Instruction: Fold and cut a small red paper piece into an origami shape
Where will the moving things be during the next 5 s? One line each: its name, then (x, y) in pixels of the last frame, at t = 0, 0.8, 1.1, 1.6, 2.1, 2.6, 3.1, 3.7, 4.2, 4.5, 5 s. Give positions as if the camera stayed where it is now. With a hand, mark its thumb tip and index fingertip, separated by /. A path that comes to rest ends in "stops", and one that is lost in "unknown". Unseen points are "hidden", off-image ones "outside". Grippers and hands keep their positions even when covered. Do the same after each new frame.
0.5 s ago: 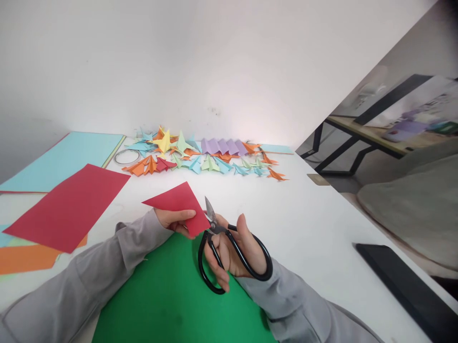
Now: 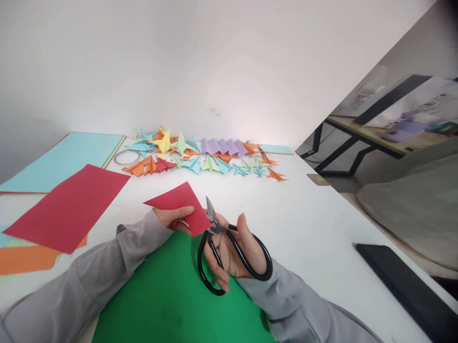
black-handled scissors: (223, 238) (224, 238) (224, 238) (223, 236) (223, 237) (223, 236) (222, 236) (222, 238) (224, 237) (224, 237) (231, 229)
left hand: (195, 208)/(201, 207) (196, 209)/(203, 211) (193, 202)/(197, 202) (194, 203)/(197, 202) (195, 204)/(200, 204) (191, 200)/(194, 201) (191, 199)/(191, 199) (195, 202)/(194, 202) (192, 203)/(190, 200) (196, 204)/(193, 202) (191, 202)/(187, 198)
right hand: (236, 211)/(198, 207) (237, 210)/(197, 209) (237, 210)/(196, 209) (238, 209)/(198, 206) (237, 209)/(198, 206) (238, 209)/(199, 205) (239, 208)/(199, 204) (236, 209)/(197, 210) (232, 208)/(194, 222) (234, 208)/(193, 224) (245, 203)/(205, 203)

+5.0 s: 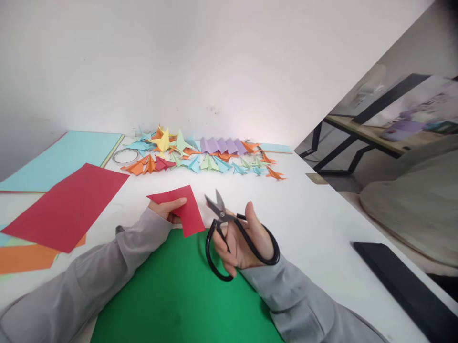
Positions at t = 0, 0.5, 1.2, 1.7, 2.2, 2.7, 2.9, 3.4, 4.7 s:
black-handled scissors: (229, 227) (228, 223) (228, 214) (232, 215) (230, 215) (231, 215) (231, 214) (227, 233) (224, 238)
small folded red paper: (180, 201) (177, 197) (184, 201) (183, 201) (184, 202) (183, 201) (183, 201) (174, 187) (174, 187)
left hand: (190, 200)/(186, 196) (185, 194)/(186, 190) (189, 199)/(188, 197) (188, 200)/(190, 196) (189, 200)/(189, 196) (188, 200)/(189, 194) (188, 200)/(190, 194) (180, 184)/(183, 180) (179, 185)/(180, 180)
right hand: (243, 201)/(204, 202) (226, 212)/(205, 201) (210, 216)/(214, 201) (213, 219)/(217, 201) (212, 222)/(216, 203) (213, 221)/(217, 203) (215, 219)/(216, 202) (217, 221)/(205, 221) (211, 231)/(201, 229)

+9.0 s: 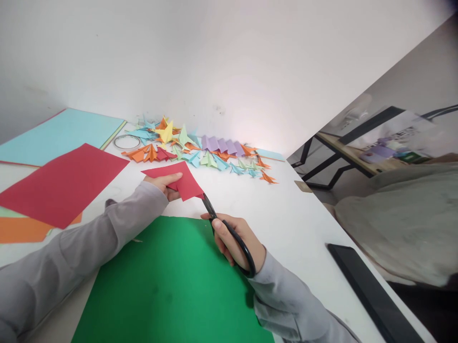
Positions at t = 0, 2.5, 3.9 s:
black-handled scissors: (222, 228) (233, 218) (231, 222)
right hand: (212, 219)/(200, 219) (241, 205)/(206, 200) (229, 201)/(197, 210)

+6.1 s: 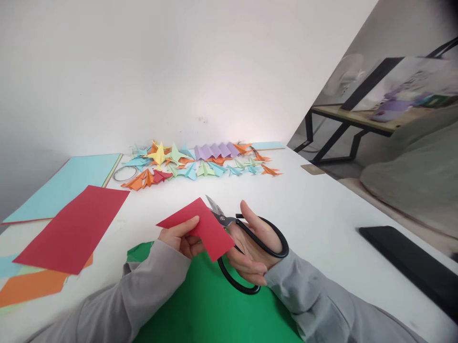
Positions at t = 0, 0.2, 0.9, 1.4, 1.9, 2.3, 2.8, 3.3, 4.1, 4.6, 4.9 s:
black-handled scissors: (236, 230) (237, 228) (240, 228) (236, 237) (241, 214) (239, 209) (238, 212) (236, 212) (238, 212) (259, 202) (248, 209)
small folded red paper: (190, 219) (189, 218) (192, 219) (194, 242) (190, 233) (188, 225) (192, 229) (195, 239) (198, 230) (207, 212) (199, 208)
red paper offcut strip: hidden hidden hidden hidden (214, 235) (205, 223) (207, 223) (201, 218) (119, 249) (66, 269) (66, 269)
left hand: (200, 218)/(200, 213) (198, 215)/(198, 212) (181, 195)/(181, 196) (200, 225)/(199, 225) (198, 216)/(195, 218) (193, 204)/(188, 216) (195, 208)/(191, 214) (188, 205)/(182, 206) (188, 226)/(183, 207) (200, 201)/(204, 203) (225, 216)/(220, 225)
right hand: (239, 204)/(249, 265) (243, 202)/(249, 262) (242, 201)/(233, 249) (231, 211)/(201, 240) (241, 202)/(218, 199) (223, 212)/(221, 200) (219, 227)/(218, 201) (217, 228)/(218, 203) (217, 230)/(220, 201) (234, 205)/(244, 188) (224, 210)/(235, 196)

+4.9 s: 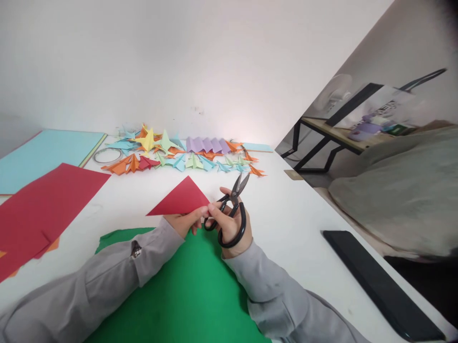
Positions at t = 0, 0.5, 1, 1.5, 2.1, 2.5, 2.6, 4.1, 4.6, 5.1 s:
black-handled scissors: (232, 203) (210, 226) (211, 227) (210, 230) (209, 229) (210, 229) (210, 229) (209, 229) hidden hidden
small folded red paper: (183, 198) (159, 187) (169, 192) (162, 189) (169, 194) stops
left hand: (209, 208)/(203, 217) (184, 191)/(181, 192) (195, 200)/(192, 208) (184, 194)/(183, 196) (197, 202)/(191, 212) stops
right hand: (209, 202)/(221, 190) (198, 217)/(192, 215) (197, 220)/(193, 217) (199, 223)/(195, 220) (195, 224)/(193, 223) (196, 223)/(194, 221) (195, 223)/(193, 220) (194, 225)/(190, 221) unknown

